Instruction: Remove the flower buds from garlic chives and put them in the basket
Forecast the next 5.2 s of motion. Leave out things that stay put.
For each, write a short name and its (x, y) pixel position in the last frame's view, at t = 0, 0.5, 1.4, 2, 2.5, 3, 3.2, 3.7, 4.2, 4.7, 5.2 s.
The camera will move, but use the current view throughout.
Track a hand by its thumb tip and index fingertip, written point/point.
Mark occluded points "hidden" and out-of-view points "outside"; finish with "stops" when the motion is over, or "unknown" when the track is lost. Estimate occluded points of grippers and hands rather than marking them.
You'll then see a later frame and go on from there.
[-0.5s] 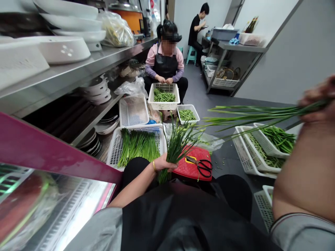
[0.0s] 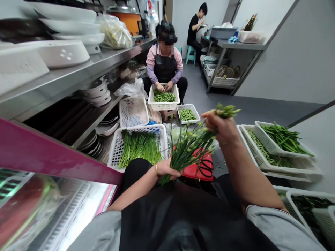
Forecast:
bunch of garlic chives with buds: (184, 151) (185, 158) (187, 157) (186, 154) (188, 157) (187, 156) (183, 150) (169, 122) (178, 133) (184, 140) (186, 137)
bunch of garlic chives with buds: (212, 130) (271, 115) (217, 148) (215, 128) (243, 118) (209, 133) (241, 109) (200, 156) (185, 153) (192, 149) (194, 141)
left hand: (181, 177)/(178, 176) (177, 184)/(176, 182) (180, 183)/(181, 182) (179, 178)/(182, 178) (177, 181)/(179, 182) (178, 182)/(180, 183) (174, 175)/(174, 176) (177, 133)/(179, 131) (182, 153)/(187, 150) (182, 167)/(198, 161) (192, 161)/(191, 157)
right hand: (211, 110)/(208, 114) (270, 87)/(265, 97) (201, 119)/(195, 121) (213, 107)/(214, 110) (243, 95)/(239, 101) (193, 117)/(191, 119) (252, 76)/(243, 85) (184, 127)/(186, 132) (188, 110)/(187, 116) (198, 108)/(197, 117) (200, 112)/(200, 119)

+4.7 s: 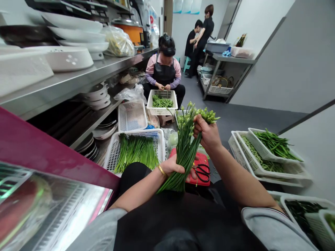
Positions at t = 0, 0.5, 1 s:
bunch of garlic chives with buds: (191, 151) (191, 144) (193, 144)
left hand: (181, 169)/(196, 164) (190, 163)/(189, 160) (193, 158)/(190, 155)
right hand: (196, 113)/(195, 121) (197, 117)/(197, 124) (214, 114)/(211, 111)

